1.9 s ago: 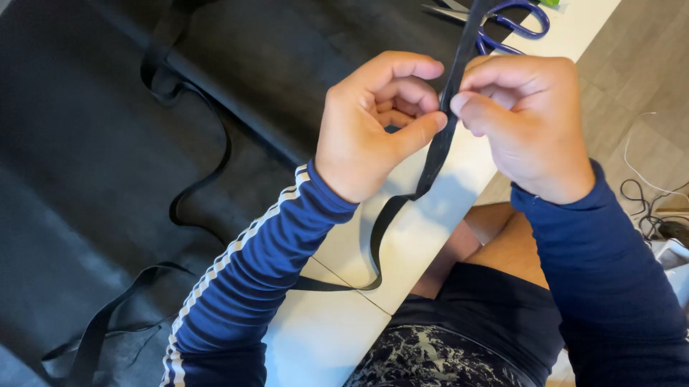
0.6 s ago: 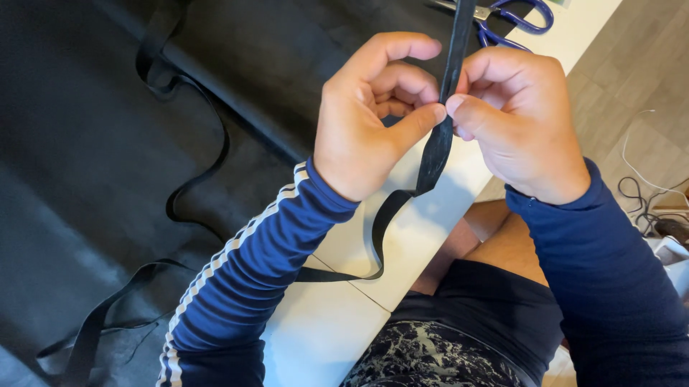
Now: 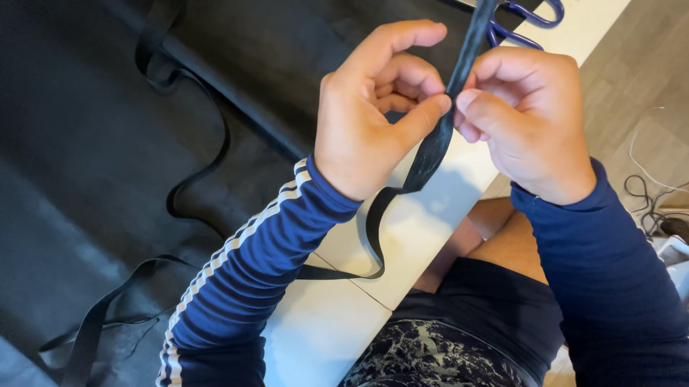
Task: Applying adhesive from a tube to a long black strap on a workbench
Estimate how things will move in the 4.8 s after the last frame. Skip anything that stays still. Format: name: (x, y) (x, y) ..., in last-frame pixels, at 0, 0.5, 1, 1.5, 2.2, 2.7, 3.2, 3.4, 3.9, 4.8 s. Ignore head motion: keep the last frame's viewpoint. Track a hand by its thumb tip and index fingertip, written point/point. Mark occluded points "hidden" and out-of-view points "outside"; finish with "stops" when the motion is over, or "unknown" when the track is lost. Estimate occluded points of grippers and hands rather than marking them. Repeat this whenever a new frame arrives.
long black strap: (411, 187) (428, 193) (418, 184) (417, 185) (435, 198) (436, 190) (416, 187) (424, 174) (429, 170) (420, 185)
left hand: (447, 101)/(439, 34) (448, 109)/(435, 25) (463, 108)/outside (459, 134)/(456, 16) (468, 159)/(477, 53) (467, 129)/(450, 19) (466, 116)/(452, 41) (466, 120)/(463, 44) (464, 125)/(468, 45) (456, 109)/(451, 63)
right hand: (455, 98)/(463, 106) (456, 90)/(458, 97) (448, 102)/(439, 84) (483, 44)/(491, 57) unknown

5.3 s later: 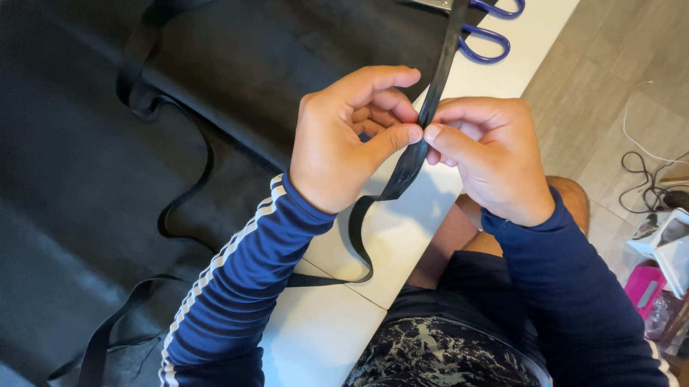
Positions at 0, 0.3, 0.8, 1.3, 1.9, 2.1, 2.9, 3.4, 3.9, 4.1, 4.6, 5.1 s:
long black strap: (393, 189) (394, 190) (397, 194) (407, 199) (414, 193) (419, 193) (417, 193) (422, 194) (407, 193) (420, 196) (424, 185) (417, 188)
left hand: (423, 131)/(417, 77) (423, 133)/(421, 90) (425, 138)/(424, 88) (421, 143)/(425, 94) (427, 144)/(412, 96) (426, 142)/(418, 94) (436, 134)/(418, 98) (422, 132)/(415, 102) (429, 129)/(419, 100) (431, 128)/(424, 103) (436, 135)/(424, 88) (425, 134)/(421, 97)
right hand: (425, 131)/(428, 138) (426, 135)/(422, 140) (421, 140)/(425, 148) (427, 148)/(437, 156) (435, 138)/(444, 144) (437, 137)/(447, 140) (441, 131)/(441, 138) (438, 133)/(440, 142) (433, 138)/(431, 137) (435, 136)/(433, 136) (442, 120)/(440, 120) (435, 136)/(443, 134)

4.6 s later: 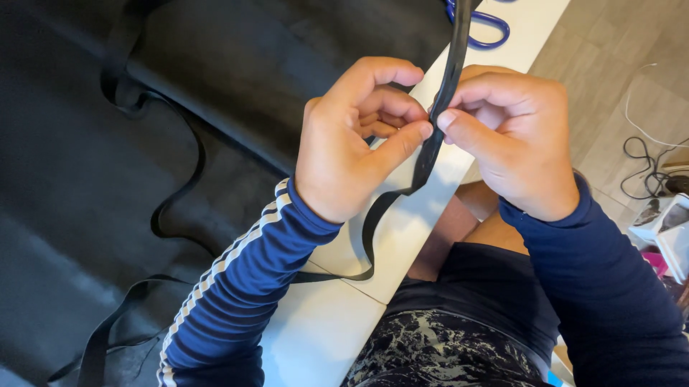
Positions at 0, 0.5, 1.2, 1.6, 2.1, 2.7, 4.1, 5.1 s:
left hand: (430, 129)/(416, 80) (419, 128)/(413, 90) (415, 124)/(393, 114) (418, 124)/(398, 90) (413, 127)/(394, 96) (427, 130)/(404, 94) (422, 130)/(404, 90) (408, 130)/(400, 94)
right hand: (437, 112)/(434, 113) (430, 129)/(437, 127) (429, 119)/(438, 122) (429, 120)/(437, 121) (426, 119)/(432, 118) (441, 95)/(441, 92) (436, 116)/(443, 121) (433, 126)/(437, 136)

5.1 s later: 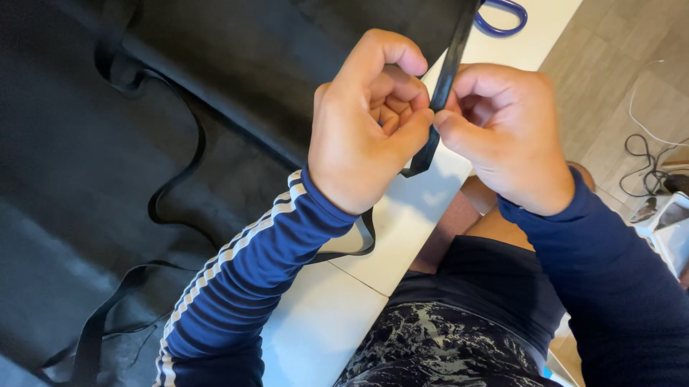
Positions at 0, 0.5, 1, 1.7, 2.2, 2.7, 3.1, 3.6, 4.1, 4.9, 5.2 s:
long black strap: (421, 162) (435, 158) (430, 159) (429, 157) (431, 162) (422, 163) (430, 161) (435, 156) (435, 149) (429, 146) (431, 145)
left hand: (419, 117)/(414, 77) (438, 116)/(421, 60) (421, 121)/(423, 70) (427, 116)/(421, 78) (430, 120)/(422, 88) (436, 114)/(416, 86) (443, 110)/(426, 86) (442, 128)/(429, 80) (441, 129)/(437, 48) (441, 113)/(423, 75) (440, 113)/(423, 79)
right hand: (443, 115)/(447, 125) (445, 99)/(449, 99) (438, 112)/(445, 114) (443, 118)/(450, 123) (449, 119)/(458, 133) (444, 119)/(457, 136) (451, 118)/(454, 138) (453, 109)/(453, 111) (454, 82)/(470, 96) (439, 113)/(443, 121) (444, 116)/(450, 124)

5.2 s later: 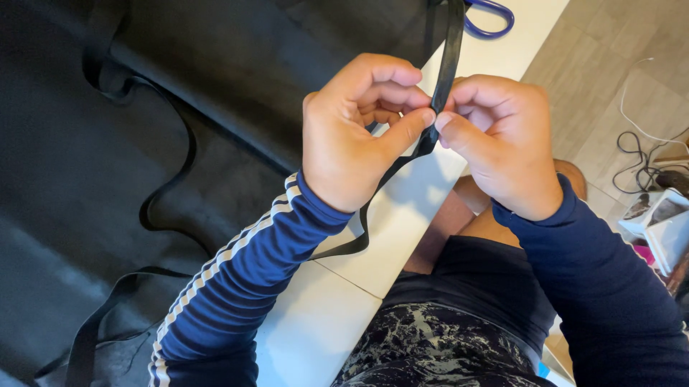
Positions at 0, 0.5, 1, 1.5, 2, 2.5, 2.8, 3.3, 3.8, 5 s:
long black strap: (424, 146) (423, 150) (417, 147) (405, 151) (411, 158) (420, 166) (411, 145) (421, 139) (422, 143) (449, 146)
left hand: (433, 115)/(415, 82) (430, 115)/(408, 87) (423, 111)/(401, 81) (428, 105)/(408, 94) (439, 119)/(407, 106) (440, 132)/(411, 113) (424, 102)/(391, 90) (429, 114)/(414, 85) (429, 119)/(422, 90) (448, 143)/(451, 119)
right hand: (437, 117)/(443, 125) (438, 116)/(448, 126) (429, 111)/(437, 106) (429, 108)/(441, 113) (437, 120)/(440, 108) (537, 4)/(507, 23) (430, 120)/(426, 140) (434, 113)/(434, 125) (427, 125)/(434, 131) (509, 44)/(513, 50)

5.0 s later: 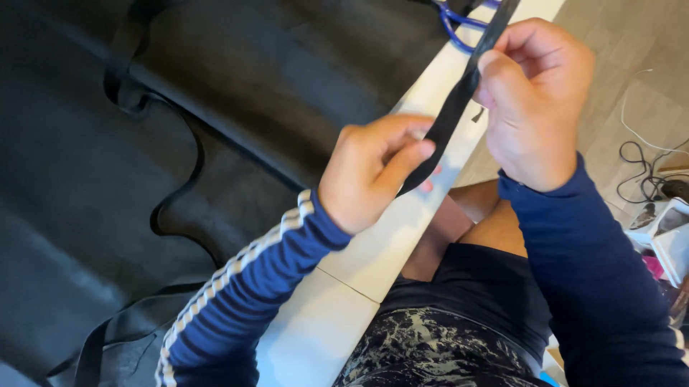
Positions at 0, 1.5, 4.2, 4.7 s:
long black strap: (433, 154) (372, 184) (320, 193) (284, 232)
left hand: (430, 151)/(433, 129) (369, 179)/(368, 165) (153, 272)/(168, 276) (139, 374)/(157, 375)
right hand: (486, 61)/(489, 67) (373, 183)/(381, 175) (583, 73)/(577, 92) outside

